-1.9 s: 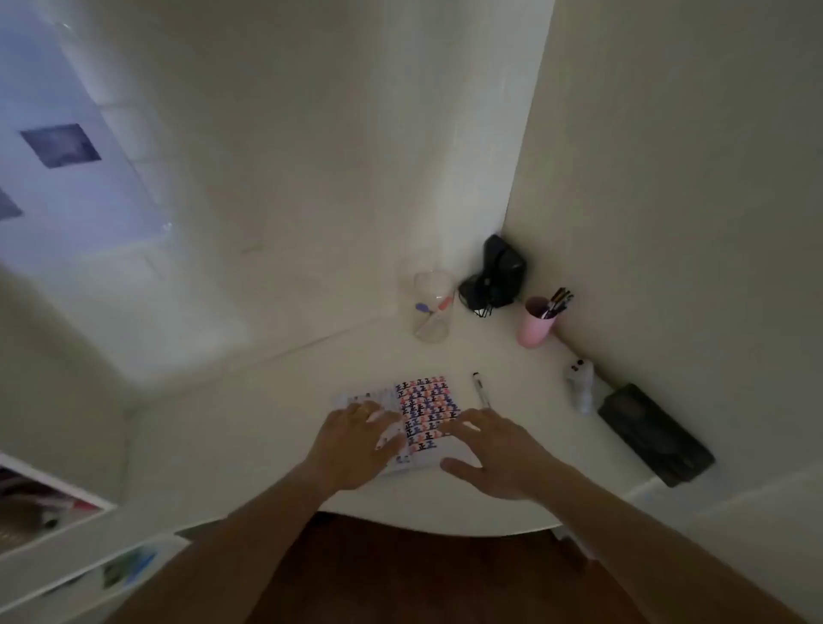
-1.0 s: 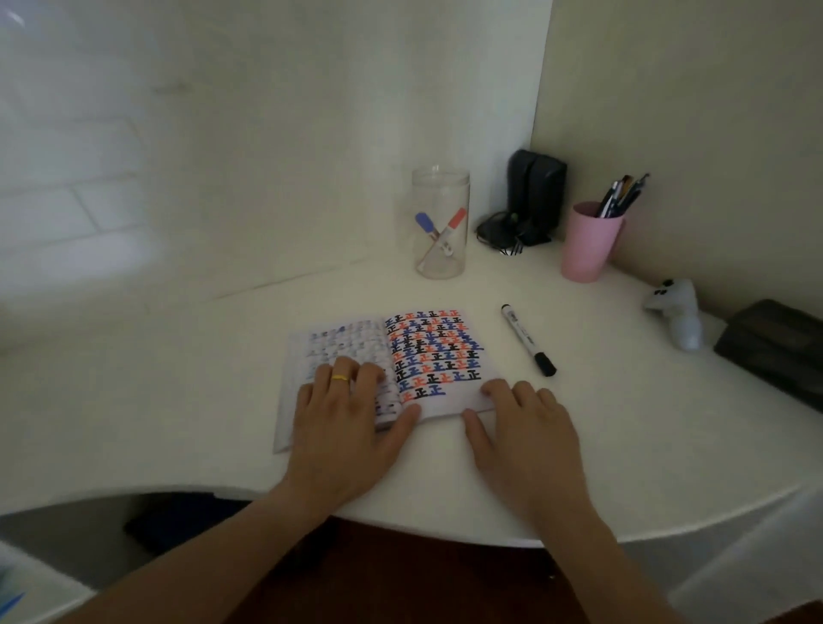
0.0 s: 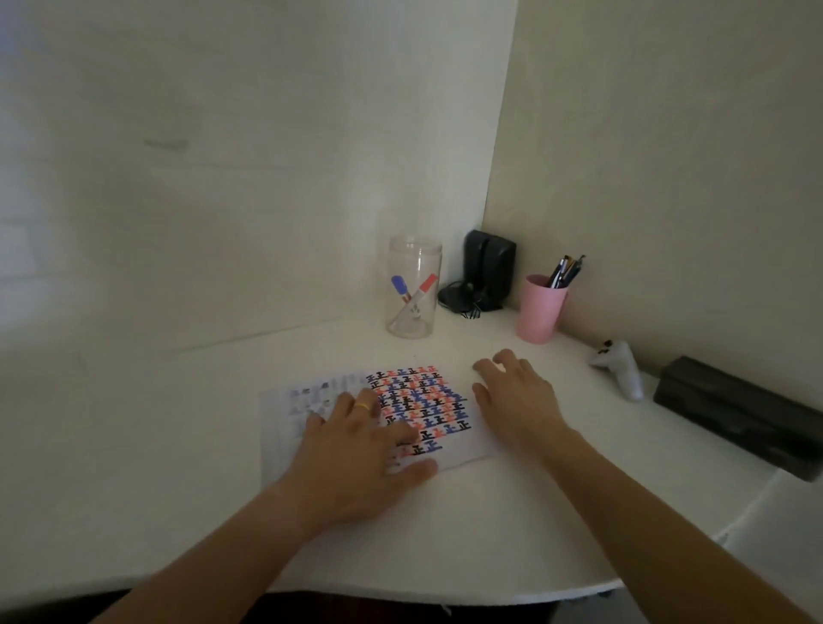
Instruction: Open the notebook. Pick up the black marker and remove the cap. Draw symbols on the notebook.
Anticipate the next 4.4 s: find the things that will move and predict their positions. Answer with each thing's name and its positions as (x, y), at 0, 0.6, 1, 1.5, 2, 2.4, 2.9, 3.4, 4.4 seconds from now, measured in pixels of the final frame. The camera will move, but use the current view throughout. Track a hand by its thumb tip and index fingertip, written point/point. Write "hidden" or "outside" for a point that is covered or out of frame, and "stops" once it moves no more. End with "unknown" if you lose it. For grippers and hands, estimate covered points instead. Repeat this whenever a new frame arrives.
black marker with white barrel: (477, 376) (448, 354) (464, 354) (467, 356) (509, 353) (505, 357) (501, 395) stops
black marker cap: (489, 400) (445, 382) (416, 370) (428, 378) (410, 375) (395, 373) (402, 388) stops
left hand: (426, 456)/(411, 429) (419, 372)/(400, 382) (432, 372)/(430, 367) (441, 378)/(424, 390) (389, 336)/(365, 375) (420, 399)/(392, 382) (423, 421)/(401, 394) (423, 419)/(396, 398) (423, 417)/(394, 398)
right hand: (477, 379)/(477, 358) (451, 353)/(442, 342) (458, 353)/(445, 358) (454, 351)/(445, 373) (490, 352)/(482, 355) (466, 366)/(460, 366) (459, 416)/(456, 414) (455, 420)/(451, 420) (456, 421)/(453, 422)

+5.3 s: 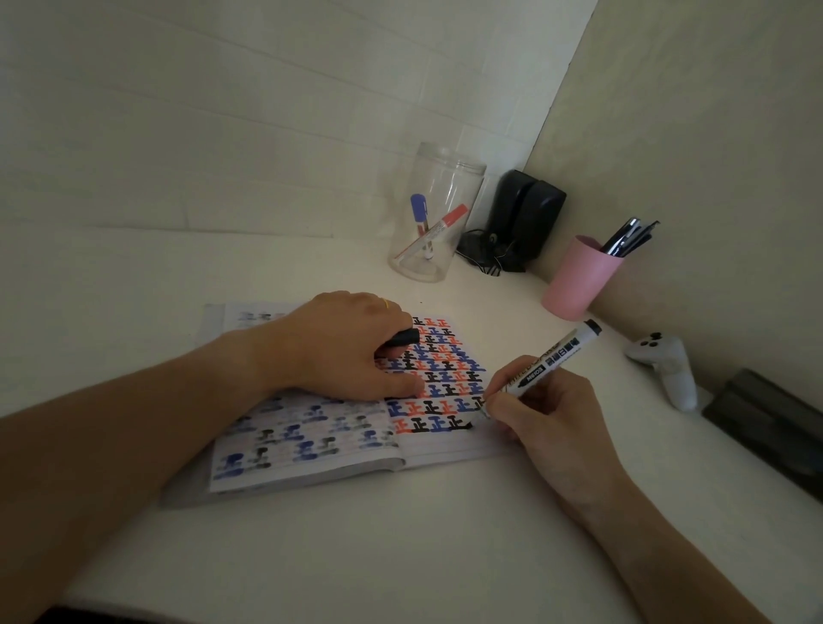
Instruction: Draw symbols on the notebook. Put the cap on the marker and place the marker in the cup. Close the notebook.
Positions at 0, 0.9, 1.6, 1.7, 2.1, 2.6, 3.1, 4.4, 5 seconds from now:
black marker with white barrel: (540, 369) (495, 303) (475, 306) (477, 300) (476, 292) (472, 302) (475, 303) (467, 140) (437, 212)
black marker cap: (403, 338) (397, 303) (405, 299) (410, 289) (420, 292) (417, 304) (415, 309) (442, 164) (416, 242)
left hand: (430, 384)/(390, 350) (412, 307)/(395, 315) (414, 308)/(413, 296) (414, 298)/(409, 285) (426, 297)/(422, 293) (434, 312)/(423, 302) (431, 311)/(425, 304) (383, 257)/(364, 274) (378, 261)/(360, 267)
right hand: (484, 398)/(486, 404) (478, 296)/(468, 285) (461, 303)/(452, 299) (466, 298)/(455, 291) (476, 297)/(484, 284) (476, 303)/(467, 292) (474, 301)/(466, 297) (485, 105)/(493, 95) (473, 176)/(471, 160)

